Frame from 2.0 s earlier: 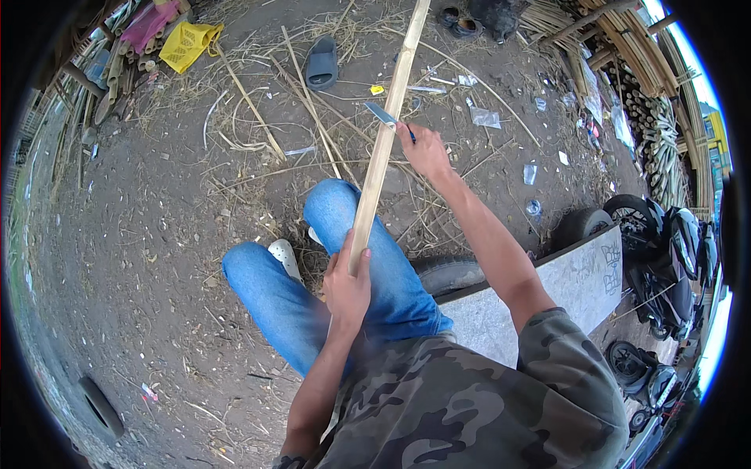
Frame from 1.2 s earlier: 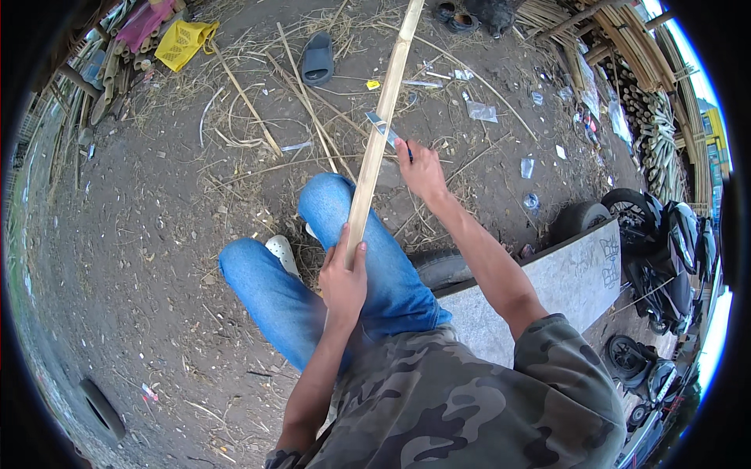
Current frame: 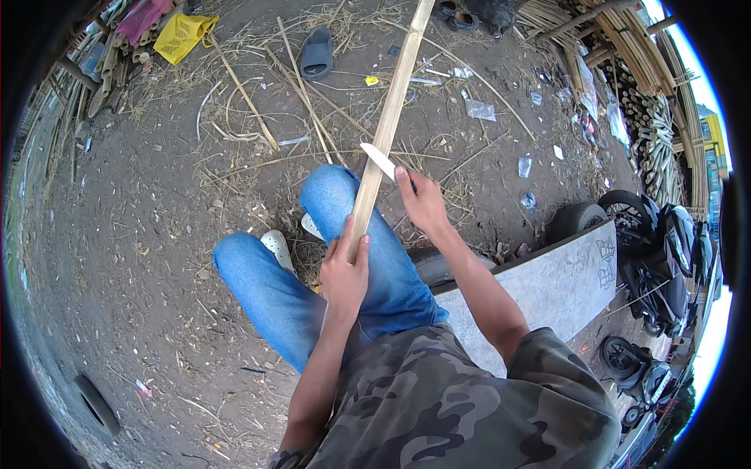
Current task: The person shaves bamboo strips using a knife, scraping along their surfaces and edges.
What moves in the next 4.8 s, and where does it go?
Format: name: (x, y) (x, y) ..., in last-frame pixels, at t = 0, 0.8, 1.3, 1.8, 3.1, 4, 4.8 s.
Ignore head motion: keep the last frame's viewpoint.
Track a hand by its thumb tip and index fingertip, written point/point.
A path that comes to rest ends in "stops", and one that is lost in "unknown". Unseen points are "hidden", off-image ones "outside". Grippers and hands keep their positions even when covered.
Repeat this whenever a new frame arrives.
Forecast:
long bamboo strip: (384, 142) (382, 141) (339, 217) (335, 234) (329, 246) stops
blue-handled knife: (391, 171) (382, 159) (405, 146) (362, 209) (379, 214) (387, 203) (443, 132)
left hand: (364, 239)/(348, 218) (365, 238)/(349, 214) (292, 317)/(279, 295) (287, 311)/(265, 282) (330, 262)/(307, 253) (327, 263)/(305, 254) (324, 265)/(302, 257)
right hand: (395, 169)/(400, 185) (384, 162)/(405, 175) (412, 158)/(413, 159) (364, 226)/(378, 233) (382, 227)/(402, 231) (393, 212)/(410, 215) (445, 145)/(456, 161)

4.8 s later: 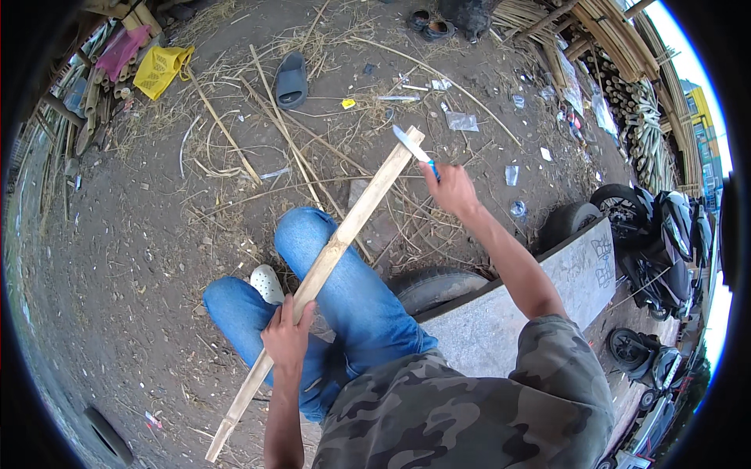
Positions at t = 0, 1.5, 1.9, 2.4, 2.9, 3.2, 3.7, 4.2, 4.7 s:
long bamboo strip: (312, 281) (315, 295) (322, 289) (320, 294) (319, 301) (327, 293) (331, 295) (335, 287) (333, 287)
blue-handled knife: (420, 155) (484, 135) (358, 248) (380, 210) (491, 144) (356, 254) (401, 188) (418, 160) (396, 201)
left hand: (310, 303)/(288, 296) (313, 315)/(291, 307) (319, 310)/(297, 301) (321, 310)/(298, 302) (313, 325)/(292, 317) (321, 317)/(299, 308) (339, 299)/(318, 297) (344, 291)/(324, 297) (342, 291)/(323, 297)
right hand: (422, 170)/(436, 183) (474, 137)/(487, 159) (364, 258)/(388, 270) (380, 222)/(405, 232) (482, 145)/(493, 168) (367, 265)/(388, 274) (410, 192)/(419, 209) (408, 189)/(418, 212) (410, 202)/(419, 221)

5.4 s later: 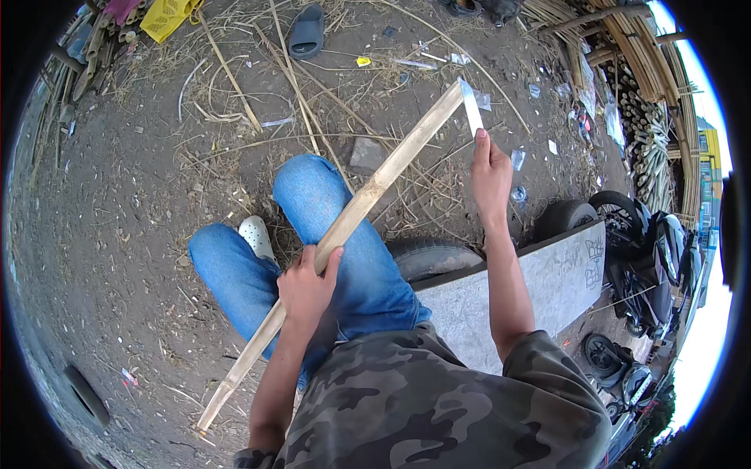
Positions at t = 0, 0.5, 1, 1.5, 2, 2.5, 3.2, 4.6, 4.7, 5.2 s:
long bamboo strip: (330, 243) (337, 242) (333, 249) (336, 233) (328, 238) (316, 200) (318, 194) (345, 171) (346, 171) (327, 196)
blue-handled knife: (475, 121) (366, 220) (404, 170) (396, 161) (391, 160) (425, 103) (380, 131) (376, 158) (375, 161) (419, 142)
left hand: (338, 251)/(316, 258) (343, 249)/(320, 256) (344, 252)/(321, 259) (358, 235)/(325, 229) (257, 329)/(235, 329) (259, 258)/(239, 264) (241, 273)/(228, 287) (260, 266)/(239, 248) (259, 267)/(237, 249) (259, 268)/(240, 257)
right hand: (462, 141)/(460, 170) (401, 196)/(405, 216) (431, 162)/(434, 184) (403, 167)/(410, 184) (399, 161)/(405, 180) (428, 107)/(433, 127) (390, 136)/(397, 155) (400, 154)/(401, 163) (395, 161)/(395, 169) (407, 161)/(408, 184)

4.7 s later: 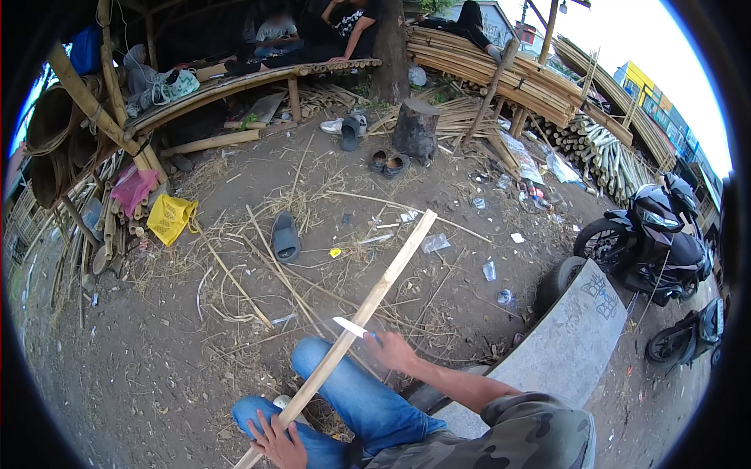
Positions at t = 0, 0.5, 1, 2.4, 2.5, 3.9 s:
long bamboo strip: (341, 346) (333, 366) (326, 380) (314, 389) (316, 391) outside
blue-handled knife: (359, 332) (385, 307) (357, 356) (384, 289) (387, 292) hidden
left hand: (293, 425)/(273, 415) (294, 426)/(277, 420) (298, 424)/(280, 418) (298, 426)/(278, 422) (301, 424)/(282, 419) (306, 432)/(296, 429)
right hand: (371, 327)/(377, 333) (380, 324)/(390, 340) (365, 352)/(379, 361) (388, 295)/(400, 310) (390, 297)/(401, 312) (365, 328)/(377, 323)

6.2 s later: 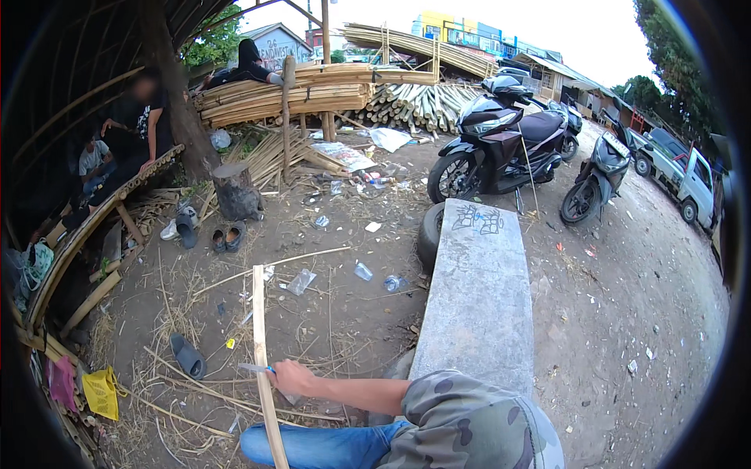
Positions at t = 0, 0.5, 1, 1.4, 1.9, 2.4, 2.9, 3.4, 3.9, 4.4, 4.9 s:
long bamboo strip: (266, 401) (280, 400) (289, 408) (288, 411) (295, 427) (292, 416) (298, 423) (297, 426) (292, 427) (297, 434) (299, 440)
blue-handled knife: (259, 369) (272, 408) (274, 378) (280, 358) (297, 420) (286, 361) (303, 422) (293, 374) (290, 404) (291, 381) (287, 349)
right hand: (267, 380)/(282, 386) (281, 408)/(295, 413) (281, 379)/(300, 387) (289, 392)/(309, 395) (302, 423)/(316, 420) (290, 363)/(307, 368) (308, 425)/(327, 422) (299, 377)/(317, 380) (296, 405)/(312, 405) (297, 383)/(317, 385) (296, 372)/(316, 375)

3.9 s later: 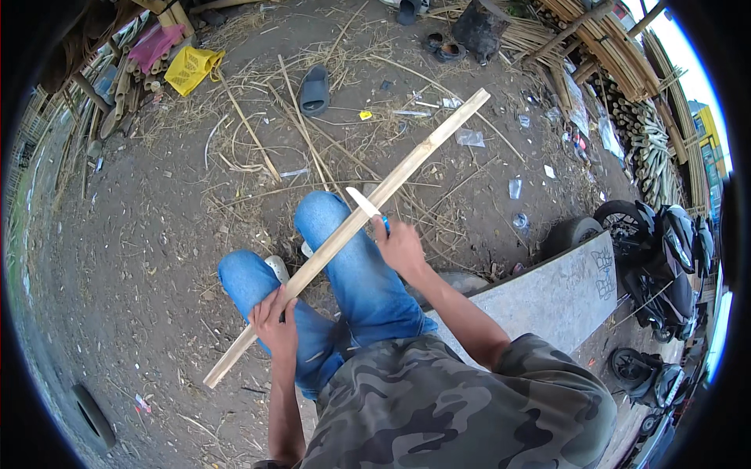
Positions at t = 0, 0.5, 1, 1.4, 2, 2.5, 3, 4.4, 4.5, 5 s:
long bamboo strip: (347, 230) (346, 240) (342, 247) (342, 249) (339, 252) (337, 257) (317, 281) (313, 283) (315, 283) (321, 282)
blue-handled knife: (372, 211) (397, 195) (426, 168) (395, 202) (413, 175) (368, 232) (424, 203) (291, 320) (290, 321) (306, 302)
left hand: (294, 301)/(282, 288) (296, 306)/(284, 292) (301, 305)/(289, 291) (301, 304)/(289, 290) (302, 307)/(288, 294) (305, 304)/(291, 291) (262, 355)/(238, 342) (286, 325)/(263, 308) (285, 325)/(264, 309) (281, 333)/(272, 316)
right hand: (378, 218)/(386, 231) (402, 202)/(410, 220) (411, 194)/(419, 212) (396, 211)/(407, 229) (416, 183)/(423, 205) (375, 235)/(391, 249) (431, 202)/(429, 225) (292, 338)/(315, 353) (291, 336)/(314, 350) (307, 321)/(329, 334)

